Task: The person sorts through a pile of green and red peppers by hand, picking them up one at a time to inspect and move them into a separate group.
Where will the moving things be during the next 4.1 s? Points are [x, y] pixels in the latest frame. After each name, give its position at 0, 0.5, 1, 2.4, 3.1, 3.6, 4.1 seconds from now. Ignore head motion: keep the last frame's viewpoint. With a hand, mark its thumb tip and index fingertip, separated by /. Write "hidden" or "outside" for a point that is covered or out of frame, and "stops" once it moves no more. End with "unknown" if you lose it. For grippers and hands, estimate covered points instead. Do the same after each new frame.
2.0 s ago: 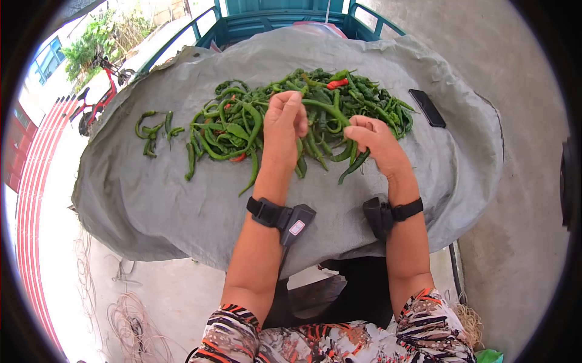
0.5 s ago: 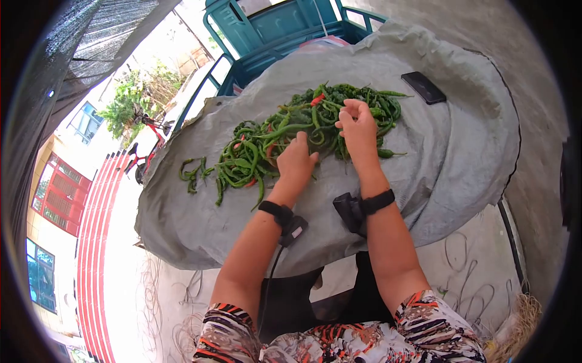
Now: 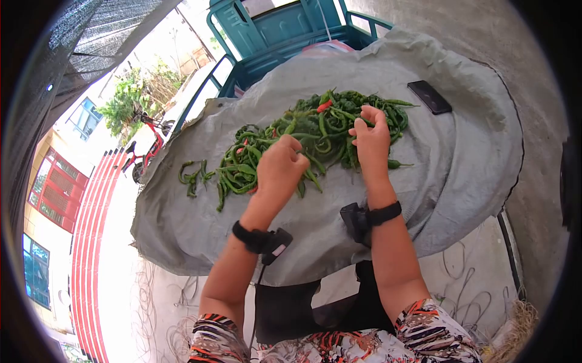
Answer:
long slender green pepper: [305, 136] [340, 111] [346, 114] hidden hidden hidden hidden
wrinkled dark green pepper: hidden hidden [299, 110] [250, 104] [239, 107] hidden hidden
left hand: [299, 157]/[295, 149] [301, 127]/[310, 111] [288, 116]/[289, 101] [266, 111]/[269, 113] [254, 108]/[262, 111] [297, 155]/[291, 144] [273, 149]/[272, 150]
right hand: [358, 121]/[362, 109] [352, 124]/[355, 112] [349, 123]/[354, 110] [333, 111]/[327, 102] [311, 141]/[316, 131] [329, 117]/[328, 114] [305, 143]/[304, 129]

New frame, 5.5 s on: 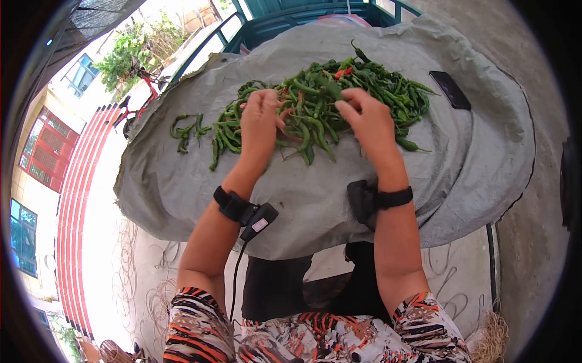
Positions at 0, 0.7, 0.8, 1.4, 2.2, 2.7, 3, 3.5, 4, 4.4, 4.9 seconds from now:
curved light green pepper: hidden [309, 109] [312, 102] [364, 82] stops
pointed green pepper: hidden hidden hidden hidden [294, 106] [310, 114] [312, 116] [326, 151] [326, 151] hidden hidden
green and orange pepper: hidden hidden hidden hidden hidden [314, 104] [311, 103] [337, 80] hidden hidden hidden
thin curved green pepper: hidden hidden hidden hidden hidden hidden hidden hidden hidden [325, 135] [315, 120]
left hand: [276, 95]/[280, 96] [294, 104]/[294, 99] [298, 96]/[299, 95] [305, 106]/[302, 88] [281, 114]/[277, 102] [307, 118]/[300, 107] [302, 123]/[300, 107] [283, 112]/[281, 105] [311, 121]/[300, 103] [323, 157]/[313, 137] [316, 143]/[309, 131]
right hand: [340, 106]/[343, 97] [319, 129]/[320, 118] [319, 126]/[319, 117] [358, 88]/[371, 71] [332, 98]/[328, 90] [326, 101]/[320, 102] [322, 100]/[318, 102] [348, 82]/[348, 78] [337, 91]/[335, 85] [344, 91]/[341, 85] [325, 104]/[321, 106]

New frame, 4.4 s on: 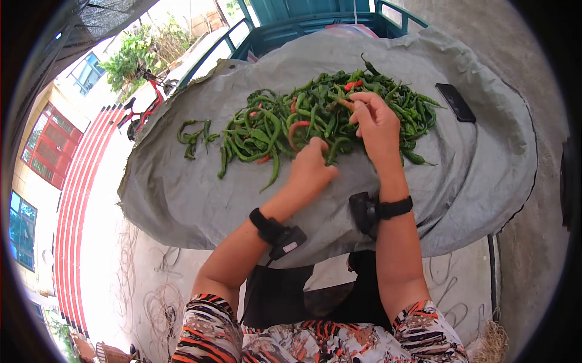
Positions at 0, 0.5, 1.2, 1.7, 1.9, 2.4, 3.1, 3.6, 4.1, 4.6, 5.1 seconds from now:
thin curved green pepper: [335, 147] [326, 132] hidden hidden hidden hidden hidden hidden hidden hidden hidden
dark green pepper: hidden hidden hidden [297, 92] [298, 94] [326, 107] hidden hidden hidden hidden hidden
slim bright green pepper: hidden hidden hidden hidden hidden [317, 119] [288, 109] [274, 112] [287, 111] [275, 113] [301, 117]
left hand: [332, 169]/[323, 149] [327, 155]/[319, 143] [332, 134]/[320, 109] [297, 102]/[287, 90] [298, 107]/[291, 96] [308, 131]/[308, 117] [283, 126]/[284, 111] [275, 124]/[274, 112] [287, 121]/[287, 111] [274, 123]/[267, 110] [306, 133]/[309, 116]
right hand: [356, 105]/[353, 99] [338, 117]/[333, 118] [360, 107]/[355, 98] [356, 110]/[349, 102] [351, 108]/[346, 99] [343, 97]/[340, 91] [320, 81]/[327, 83] [296, 148]/[308, 158] [336, 94]/[353, 88] [339, 107]/[337, 98] [318, 109]/[312, 117]

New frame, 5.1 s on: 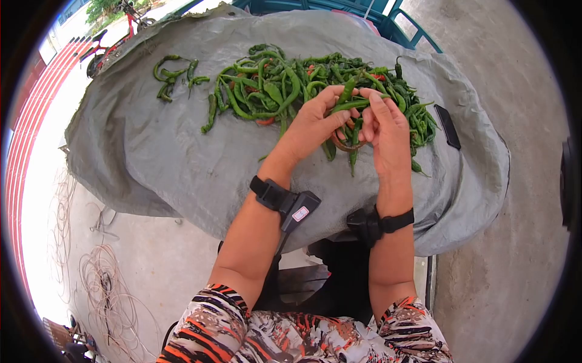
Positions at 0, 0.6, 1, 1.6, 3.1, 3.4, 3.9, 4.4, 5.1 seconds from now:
curved red pepper: [336, 140] [336, 140] [340, 117] [360, 98] stops
slim bright green pepper: [346, 92] [358, 104] [392, 90] hidden hidden hidden hidden hidden hidden
hooked green pepper: hidden hidden hidden hidden hidden hidden [330, 76] [359, 84] [357, 83]
left hand: [348, 110]/[353, 94] [351, 113]/[353, 107] [341, 126]/[328, 115] [328, 100]/[315, 85] [316, 103]/[310, 81] [320, 93]/[309, 78] [324, 86]/[314, 71] [337, 63]/[326, 57] [284, 70]/[282, 70]
right hand: [376, 93]/[359, 97] [380, 100]/[370, 96] [413, 99]/[414, 92] [383, 100]/[390, 86] [387, 102]/[379, 93] [379, 105]/[371, 95] [377, 106]/[369, 97] [368, 100]/[363, 91] [356, 100]/[357, 101]

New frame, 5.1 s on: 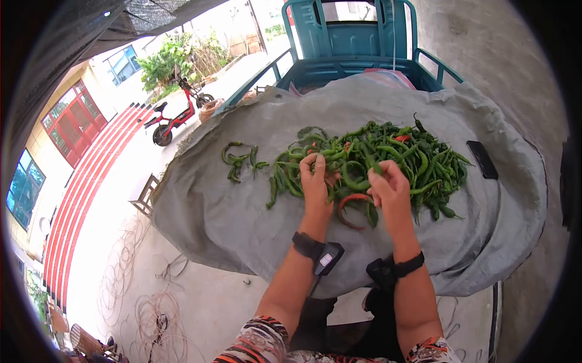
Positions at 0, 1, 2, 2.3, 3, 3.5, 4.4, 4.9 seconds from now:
hooked green pepper: [370, 158] [389, 154] hidden hidden hidden hidden hidden hidden
straight dark green pepper: hidden [336, 156] [359, 174] [379, 161] hidden hidden hidden hidden
thin green pepper: hidden hidden [341, 208] [340, 206] [329, 190] [373, 159] hidden hidden
left hand: [319, 156]/[320, 155] [329, 159]/[330, 157] [349, 167]/[355, 153] [338, 161]/[347, 148] [316, 157]/[334, 158] [333, 163]/[344, 165] [354, 192]/[364, 180] [365, 186]/[363, 173]
right hand: [370, 173]/[373, 173] [373, 178]/[377, 175] [358, 186]/[362, 171] [397, 163]/[397, 155] [335, 216]/[332, 210] [391, 165]/[393, 160] [386, 178]/[391, 161] [377, 180]/[377, 171]

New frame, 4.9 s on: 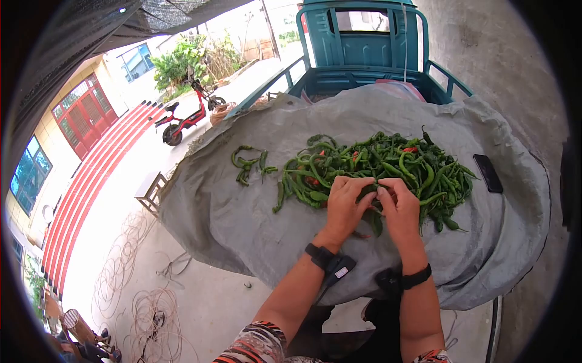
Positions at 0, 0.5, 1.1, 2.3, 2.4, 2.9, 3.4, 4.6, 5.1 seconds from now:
curved red pepper: hidden [370, 209] [370, 178] [410, 156] stops
small dark green pepper: [371, 188] [413, 182] hidden hidden hidden hidden hidden hidden hidden
left hand: [371, 195]/[370, 182] [360, 213]/[367, 203] [366, 188]/[365, 179] [367, 216]/[371, 194] [367, 207]/[371, 188] [376, 171]/[380, 171] [352, 179]/[362, 184] [349, 178]/[360, 183] [354, 182]/[363, 186]
right hand: [384, 189]/[384, 181] [409, 182]/[416, 166] [390, 188]/[385, 180] [405, 182]/[409, 165] [407, 181]/[410, 166] [401, 182]/[402, 166] [392, 185]/[392, 178] [399, 173]/[408, 161] [371, 199]/[370, 180]

